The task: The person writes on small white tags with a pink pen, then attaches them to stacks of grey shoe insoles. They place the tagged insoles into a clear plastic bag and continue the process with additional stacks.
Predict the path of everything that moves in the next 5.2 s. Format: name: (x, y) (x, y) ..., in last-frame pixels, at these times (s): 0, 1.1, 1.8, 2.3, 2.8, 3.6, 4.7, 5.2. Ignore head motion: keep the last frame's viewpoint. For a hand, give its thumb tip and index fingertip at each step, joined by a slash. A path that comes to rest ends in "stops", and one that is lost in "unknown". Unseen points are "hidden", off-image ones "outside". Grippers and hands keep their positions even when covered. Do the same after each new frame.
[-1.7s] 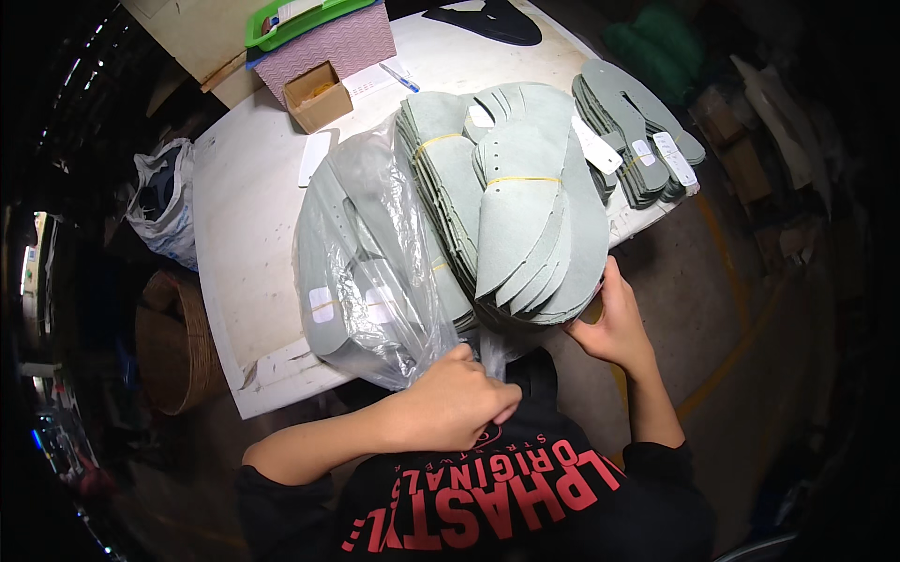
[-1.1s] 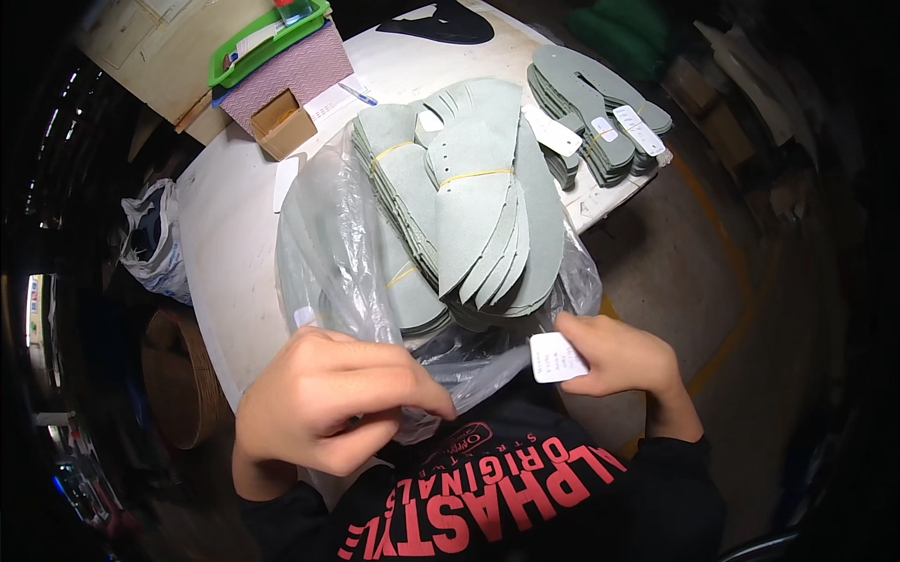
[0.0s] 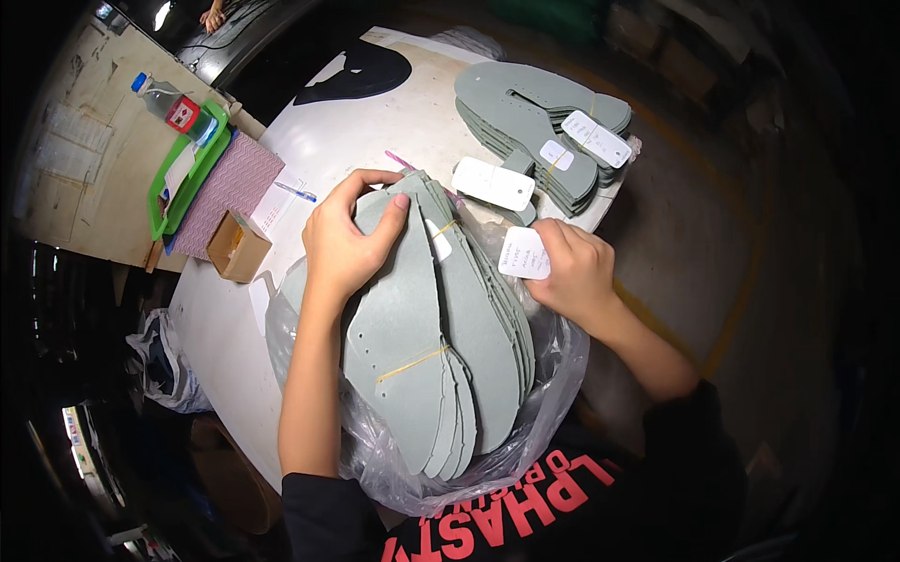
large clear plastic bag: (436, 386) (408, 383) (385, 362) (385, 362) (421, 359) (416, 326) (436, 292) (436, 292)
banded stack of grey shoe pieces: (429, 323) (425, 344) (422, 338) (436, 340) (433, 339) (431, 318) (417, 316) (417, 316)
small white tag: (525, 254) (483, 218) (397, 167) (326, 150) (490, 186) (625, 49) (414, 322) (463, 365)
pink pen: (408, 166) (408, 166) (383, 163) (285, 224) stops
left hand: (402, 202)/(390, 184) (396, 237)/(380, 220) (402, 235)/(388, 220) (414, 237)/(398, 217) (413, 229)/(394, 214) (323, 239)/(326, 224) (377, 379)/(373, 361) (413, 355)/(401, 351)
right hand: (532, 259)/(539, 237) (506, 221)/(481, 193) (403, 175)/(411, 164) (339, 158)/(331, 162) (506, 191)/(480, 177) (495, 120)/(467, 32) (485, 347)/(418, 298) (538, 378)/(526, 372)

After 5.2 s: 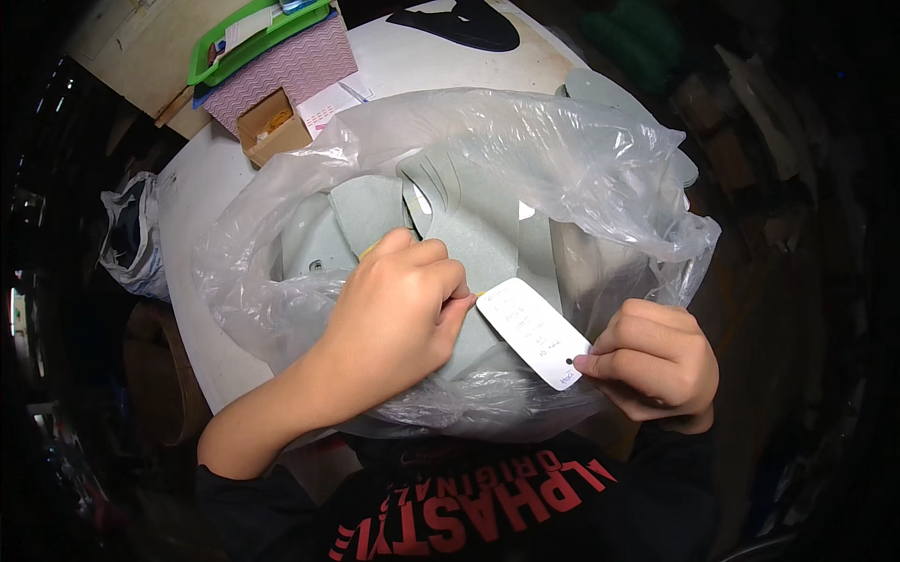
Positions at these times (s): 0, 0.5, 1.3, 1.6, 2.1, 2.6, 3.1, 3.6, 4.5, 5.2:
large clear plastic bag: (457, 260) (457, 260) (457, 260) (472, 243) (569, 158) (577, 200) (402, 331) (402, 331) (402, 331) (373, 334)
small white tag: (534, 333) (483, 295) (481, 302) (481, 302) (481, 302) (481, 302) (481, 302) (481, 302) hidden hidden
small clear bag of dark pieces with a tag: hidden hidden hidden (292, 464) (303, 428) (295, 432) (225, 496) (157, 302) (224, 339) hidden
left hand: (460, 308)/(452, 300) (452, 306)/(445, 299) (212, 464)/(208, 458) (288, 448)/(280, 451) (327, 409)/(316, 425) (302, 475)/(296, 470) (169, 503)/(161, 488) unknown
right hand: (585, 369)/(588, 358) (522, 353)/(527, 351) (561, 219)/(561, 200) (582, 114)/(572, 81) (690, 78)/(705, 52) (737, 108)/(718, 94) (287, 440)/(87, 322) unknown

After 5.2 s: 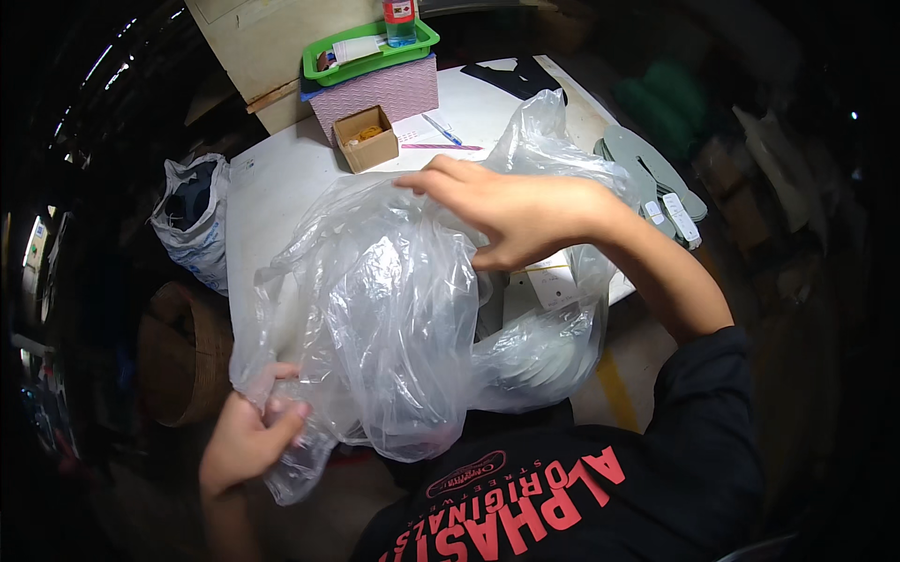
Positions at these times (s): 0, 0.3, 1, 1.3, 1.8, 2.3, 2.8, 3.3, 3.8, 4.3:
large clear plastic bag: (450, 302) (445, 311) (478, 290) (451, 284) (462, 284) (464, 292) (468, 302) (460, 294) (464, 281) (464, 273)
left hand: (296, 404)/(292, 378) (106, 414)/(105, 292) (448, 260)/(403, 175) (299, 228)/(317, 172) (367, 156)/(394, 132) (430, 170)/(448, 118) (481, 205)/(462, 84) (438, 143)/(473, 149) (400, 142)/(404, 146) (345, 75)/(360, 66)
right hand: (468, 254)/(414, 182) (645, 199)/(638, 172) (558, 304)/(524, 217) (422, 235)/(430, 202) (492, 271)/(464, 243) (474, 167)/(459, 147) (491, 96)/(459, 131) (478, 188)/(457, 181) (549, 342)/(551, 352) (573, 331)/(572, 371)

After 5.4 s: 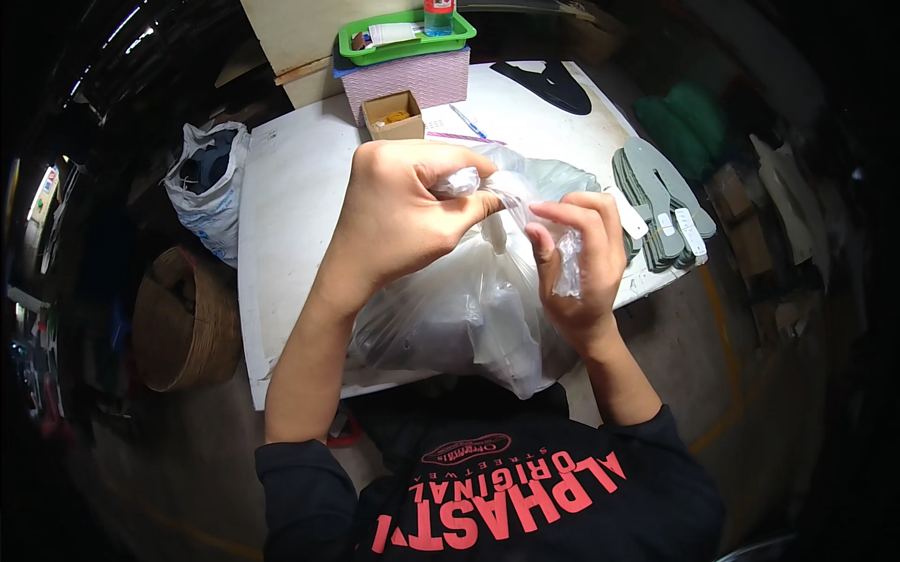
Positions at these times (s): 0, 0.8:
large clear plastic bag: (471, 288) (497, 285)
left hand: (484, 191)/(481, 179) (492, 277)/(544, 113)
right hand: (527, 227)/(541, 206) (479, 240)/(480, 213)

